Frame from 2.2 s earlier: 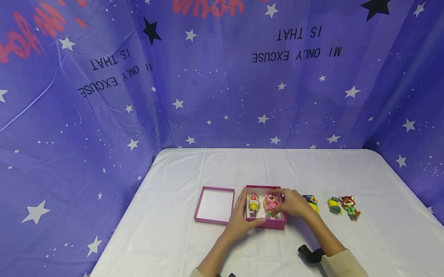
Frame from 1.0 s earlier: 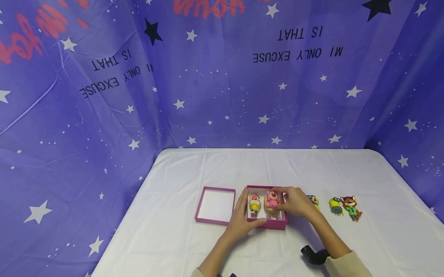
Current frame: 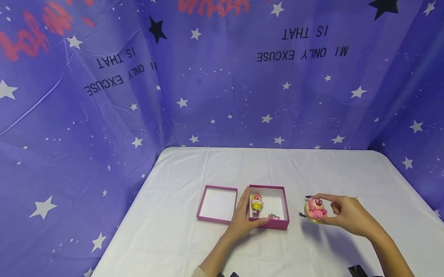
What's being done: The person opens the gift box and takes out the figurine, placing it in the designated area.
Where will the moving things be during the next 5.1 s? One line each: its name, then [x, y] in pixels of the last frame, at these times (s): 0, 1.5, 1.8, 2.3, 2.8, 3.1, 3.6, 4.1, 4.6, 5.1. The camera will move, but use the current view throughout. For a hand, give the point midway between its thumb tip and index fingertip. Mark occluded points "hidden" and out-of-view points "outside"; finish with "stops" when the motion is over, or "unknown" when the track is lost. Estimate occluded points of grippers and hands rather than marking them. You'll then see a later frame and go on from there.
pink bear figurine: [315, 209] [325, 236] stops
yellow duck figurine with pink bow: [257, 204] [257, 204] [257, 204] [257, 204] [257, 204] [257, 204] [257, 203] [257, 203] [260, 200] [284, 196]
right hand: [314, 211] [320, 223] [302, 207] [269, 194] [257, 201] [255, 205] [257, 207] [257, 205] [261, 203] [285, 200]

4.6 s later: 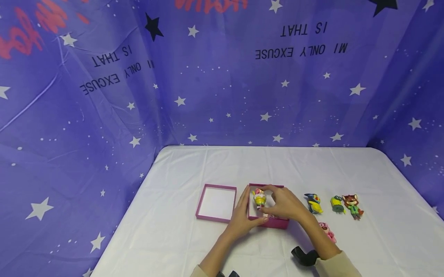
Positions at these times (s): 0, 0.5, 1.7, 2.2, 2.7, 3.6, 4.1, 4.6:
yellow duck figurine with pink bow: [259, 199] [283, 195] [350, 234] [350, 234] [352, 233] stops
right hand: [260, 202] [284, 199] [351, 240] [352, 238] [353, 238] [347, 216] [292, 202] [273, 212]

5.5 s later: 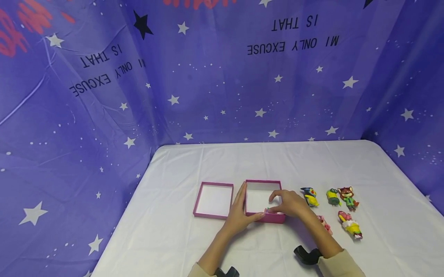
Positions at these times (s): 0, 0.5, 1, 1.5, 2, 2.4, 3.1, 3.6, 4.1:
small pink and teal figurine: [268, 210] [268, 211] [269, 210] [267, 207] [266, 200] [267, 193] [314, 186] [357, 204] [367, 222]
right hand: [269, 209] [269, 212] [270, 213] [269, 208] [267, 201] [269, 194] [318, 190] [364, 208] [376, 227]

